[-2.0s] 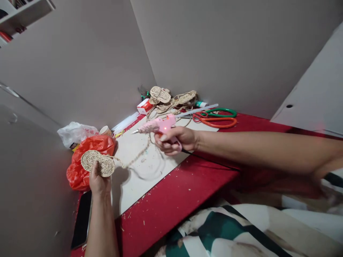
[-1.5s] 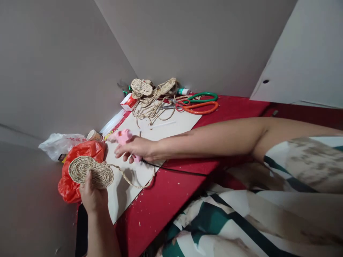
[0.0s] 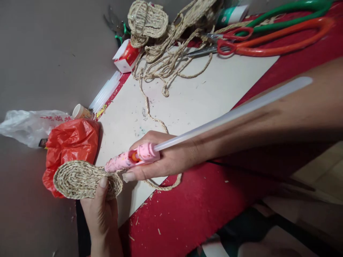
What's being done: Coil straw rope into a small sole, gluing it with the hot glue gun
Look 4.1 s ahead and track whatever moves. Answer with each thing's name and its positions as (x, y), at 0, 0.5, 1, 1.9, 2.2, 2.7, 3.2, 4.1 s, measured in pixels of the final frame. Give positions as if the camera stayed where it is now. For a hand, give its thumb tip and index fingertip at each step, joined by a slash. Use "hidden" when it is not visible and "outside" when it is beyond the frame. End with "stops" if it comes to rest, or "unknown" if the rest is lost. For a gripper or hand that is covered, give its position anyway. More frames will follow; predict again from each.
pink hot glue gun: (134, 158) (134, 158) (134, 158) (136, 160) (136, 161) (137, 163) (137, 166) (139, 171)
left hand: (105, 177)/(88, 165) (93, 178)/(87, 166) (91, 178)/(85, 167) (79, 180)/(88, 167) (79, 179)/(88, 166) (77, 178)/(86, 166) stops
right hand: (129, 181)/(132, 179) (130, 180)/(125, 177) (130, 181)/(127, 178) unknown

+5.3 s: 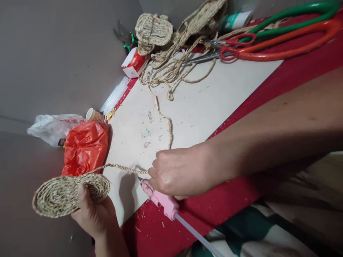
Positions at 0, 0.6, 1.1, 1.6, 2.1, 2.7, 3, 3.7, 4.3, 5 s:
coiled straw sole: (71, 194) (82, 205) (89, 194) (94, 188) (99, 182) (103, 174) (102, 165) (95, 157) (92, 159) (85, 160)
pink hot glue gun: (162, 199) (166, 186) stops
braided straw rope strand: (126, 168) (126, 168) (175, 125) (174, 126) (172, 125) (169, 124) (169, 123) (167, 123) (167, 125) (150, 151)
left hand: (85, 186)/(71, 183) (119, 189)/(98, 190) (122, 181)/(98, 178) (114, 179)/(102, 174) (107, 175)/(103, 171) (106, 165)/(107, 161) (105, 156)/(106, 153) (104, 148)/(91, 142) (109, 150)/(87, 148) (136, 154)/(116, 136)
right hand: (170, 191)/(166, 184) (135, 171)/(108, 158) (138, 170)/(121, 171) (138, 172)/(125, 172) (136, 172)/(118, 167) (136, 168)/(131, 164) (140, 162)/(129, 157) (137, 154)/(127, 153) (132, 151)/(131, 154) (115, 135)/(122, 136)

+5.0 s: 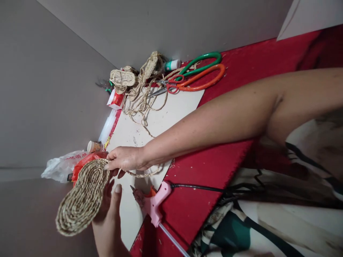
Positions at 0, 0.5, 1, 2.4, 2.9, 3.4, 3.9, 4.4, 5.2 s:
coiled straw sole: (84, 196) (105, 210) (113, 212) (116, 213) (110, 217) (114, 217) (124, 215) (129, 216) (135, 216)
pink hot glue gun: (155, 202) (155, 202) (155, 202) (155, 202) (151, 211) (128, 157) (145, 209) (141, 187) (141, 189)
braided straw rope strand: (138, 175) (151, 145) stops
left hand: (120, 183)/(106, 170) (82, 212)/(93, 201) (94, 212)/(100, 218) (103, 204)/(103, 189) (81, 216)/(100, 197) (85, 216)/(106, 196) (101, 208)/(117, 190) (128, 204)/(125, 192) (133, 204)/(132, 189)
right hand: (105, 170)/(109, 171) (104, 189)/(107, 188) (110, 191)/(110, 191) (120, 180)/(110, 181) (163, 205)/(153, 205) (125, 190)/(114, 178) (161, 243)/(154, 207) (140, 210)/(150, 194) (143, 213)/(152, 195)

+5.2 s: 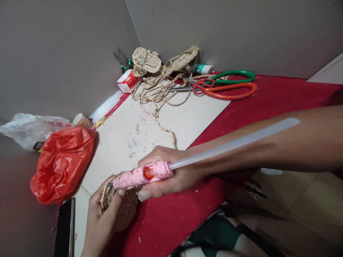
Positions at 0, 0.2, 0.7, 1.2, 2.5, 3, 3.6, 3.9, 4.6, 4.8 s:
coiled straw sole: (120, 204) (120, 204) (120, 204) (119, 204) (115, 197) (118, 195) (115, 195) (113, 195) (108, 196) (108, 196)
pink hot glue gun: (144, 175) (144, 176) (144, 175) (144, 174) (143, 169) (142, 167) (143, 168) stops
left hand: (122, 190)/(121, 174) (122, 189)/(121, 174) (123, 189)/(122, 175) (125, 189)/(119, 179) (115, 191)/(111, 179) (118, 189)/(110, 177) (115, 190)/(106, 179) (110, 190)/(100, 177) (100, 190)/(95, 179) (100, 190)/(95, 179)
right hand: (146, 201)/(158, 184) (146, 202)/(159, 183) (146, 202)/(161, 182) (146, 200)/(160, 181) (141, 189)/(128, 185) (143, 191)/(153, 187) (143, 190)/(161, 180) (143, 189)/(161, 180) (142, 190)/(162, 177) (144, 195)/(163, 177)

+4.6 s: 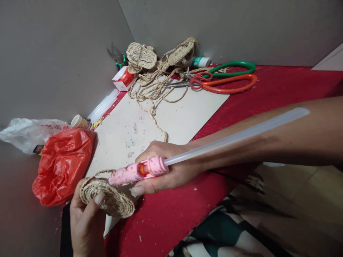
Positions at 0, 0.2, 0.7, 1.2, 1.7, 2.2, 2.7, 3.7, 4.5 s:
coiled straw sole: (107, 198) (107, 198) (97, 199) (97, 207) (111, 203) (115, 199) (115, 202) (116, 210) (116, 207)
pink hot glue gun: (139, 171) (139, 172) (147, 186) (163, 186) stops
braided straw rope strand: (105, 171) (105, 171) (105, 171) (119, 173) (102, 168) (109, 167) (112, 168) (114, 171) (125, 172)
left hand: (99, 192)/(94, 182) (98, 193)/(93, 182) (86, 195)/(83, 185) (96, 199)/(86, 190) (110, 192)/(101, 184) (109, 184)/(97, 178) (107, 185)/(94, 181) stops
right hand: (138, 193)/(158, 179) (140, 199)/(159, 178) (155, 193)/(160, 183) (143, 190)/(133, 177) (108, 171)/(99, 172) (115, 169)/(108, 171) (117, 169)/(110, 171) (119, 175)/(112, 176) (119, 181)/(113, 180)

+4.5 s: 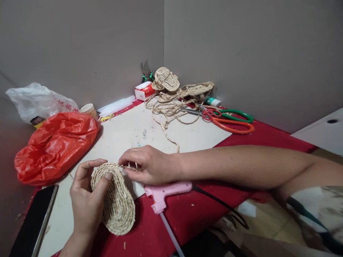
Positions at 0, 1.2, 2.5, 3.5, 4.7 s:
coiled straw sole: (114, 198) (109, 190) (108, 148) (101, 164) (104, 161)
braided straw rope strand: (128, 168) (126, 175) (163, 131) (117, 156) (130, 156)
left hand: (110, 172)/(101, 166) (99, 168)/(89, 167) (97, 153)/(102, 152) (96, 153)/(101, 143) (102, 152)/(106, 144)
right hand: (126, 172)/(120, 169) (123, 183)/(110, 167) (123, 142)/(109, 131) (127, 152)/(115, 156) (126, 145)/(123, 146)

